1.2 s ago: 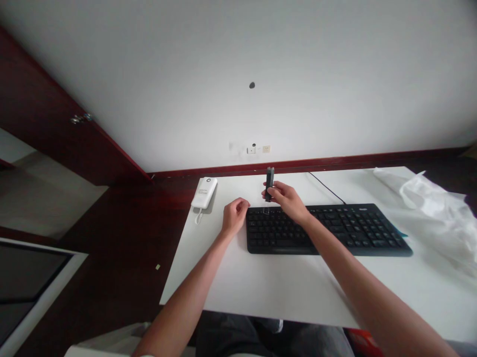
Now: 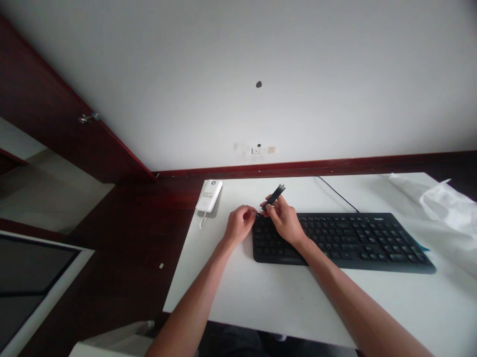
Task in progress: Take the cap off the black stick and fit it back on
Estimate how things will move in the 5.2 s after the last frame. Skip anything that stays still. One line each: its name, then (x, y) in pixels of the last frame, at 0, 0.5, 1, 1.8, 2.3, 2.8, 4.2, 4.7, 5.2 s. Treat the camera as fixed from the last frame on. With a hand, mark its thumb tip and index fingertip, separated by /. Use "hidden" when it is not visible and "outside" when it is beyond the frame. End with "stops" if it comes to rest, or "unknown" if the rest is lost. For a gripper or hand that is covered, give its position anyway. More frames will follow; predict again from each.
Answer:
right hand: (266, 205)/(266, 200) (265, 208)/(265, 203) (264, 211)/(265, 206) (261, 208)/(264, 205) (259, 205)/(265, 206) (261, 214)/(264, 210) (261, 211)/(262, 206) (262, 215)/(263, 209) (265, 211)/(266, 206)

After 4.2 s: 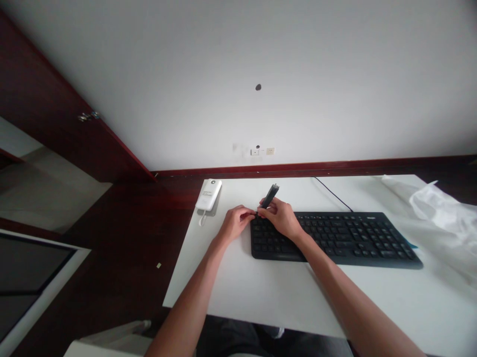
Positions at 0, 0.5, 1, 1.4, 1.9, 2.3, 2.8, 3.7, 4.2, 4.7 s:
black stick-shaped keycap puller: (268, 198) (270, 203) (274, 200) (279, 197) stops
small black keycap: hidden (255, 214) (251, 209) (243, 208) (243, 208) (244, 187) (244, 179) (246, 183) stops
left hand: (254, 216)/(257, 215) (255, 218)/(257, 215) (251, 211)/(253, 210) (243, 210)/(244, 207) (242, 210)/(243, 206) (243, 189)/(244, 186) (243, 182)/(245, 179) (244, 186)/(245, 182) (244, 187)/(244, 179) (248, 211)/(252, 209)
right hand: (259, 209)/(261, 205) (261, 213)/(262, 207) (263, 210)/(264, 205) (268, 205)/(269, 201) stops

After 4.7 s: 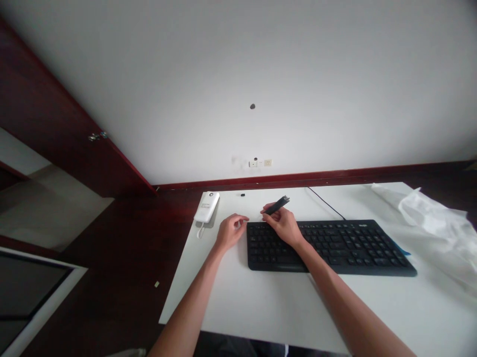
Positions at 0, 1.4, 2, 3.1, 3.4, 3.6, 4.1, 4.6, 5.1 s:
black stick-shaped keycap puller: (275, 207) (264, 215) (257, 215) (261, 220) (264, 221) (265, 219) (287, 201) stops
small black keycap: hidden hidden hidden hidden hidden hidden (251, 232) (251, 231) (241, 221)
right hand: (263, 214)/(264, 210) (256, 225)/(255, 224) (252, 226)/(249, 224) (256, 230)/(251, 229) (257, 230)/(254, 228) (258, 227)/(255, 226) (274, 205)/(275, 203) stops

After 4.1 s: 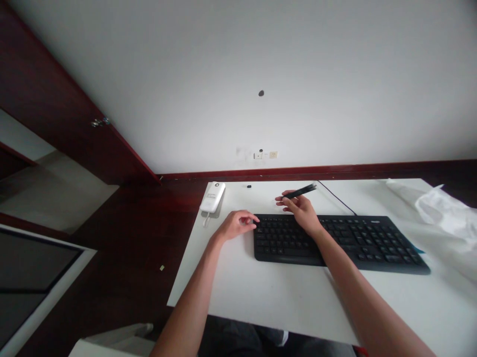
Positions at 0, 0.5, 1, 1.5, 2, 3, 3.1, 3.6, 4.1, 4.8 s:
small black keycap: (257, 223) (258, 223) (247, 212) (249, 213) (248, 204) (249, 191) stops
left hand: (256, 227)/(259, 223) (257, 226)/(259, 222) (245, 211)/(243, 214) (247, 217)/(248, 212) (248, 206)/(248, 203) (249, 194)/(245, 191) stops

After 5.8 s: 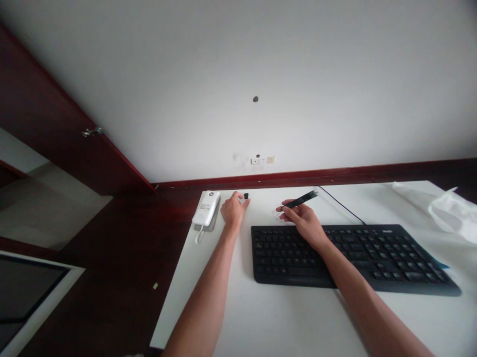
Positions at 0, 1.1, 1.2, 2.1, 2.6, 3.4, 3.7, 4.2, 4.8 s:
black stick-shaped keycap puller: (297, 202) (285, 207) (284, 207) (280, 218) (278, 219) (270, 222) (272, 221) (274, 222) (276, 221)
left hand: (248, 200)/(242, 199) (258, 215)/(260, 229) (258, 216)/(260, 230) (259, 227)/(262, 237) (258, 227)/(261, 238) (257, 221)/(257, 232) (261, 227)/(261, 234) (265, 242)/(263, 236) (266, 242)/(263, 237)
right hand: (283, 205)/(282, 204) (274, 211)/(273, 207) (271, 213)/(270, 209) (268, 227)/(268, 226) (267, 230)/(266, 228) (264, 235)/(259, 232) (266, 235)/(261, 234) stops

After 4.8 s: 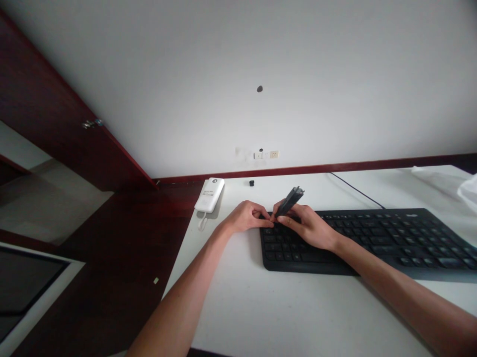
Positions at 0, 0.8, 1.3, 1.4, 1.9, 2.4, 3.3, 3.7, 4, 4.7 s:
black stick-shaped keycap puller: (288, 203) (294, 197) (303, 188) (302, 188) stops
small black keycap: hidden (272, 219) (270, 223) (271, 224) (271, 222) (270, 222) (266, 213) (253, 205) stops
left hand: (275, 227)/(271, 223) (275, 226)/(272, 218) (275, 229)/(268, 223) (275, 229)/(269, 223) (274, 228)/(268, 223) (272, 226)/(267, 223) (268, 217)/(264, 215) (253, 203)/(250, 205) (254, 203)/(253, 202) (256, 207)/(255, 205)
right hand: (278, 217)/(274, 217) (283, 208)/(280, 207) (289, 198)/(287, 196) (288, 198)/(286, 197) (286, 200)/(284, 198) stops

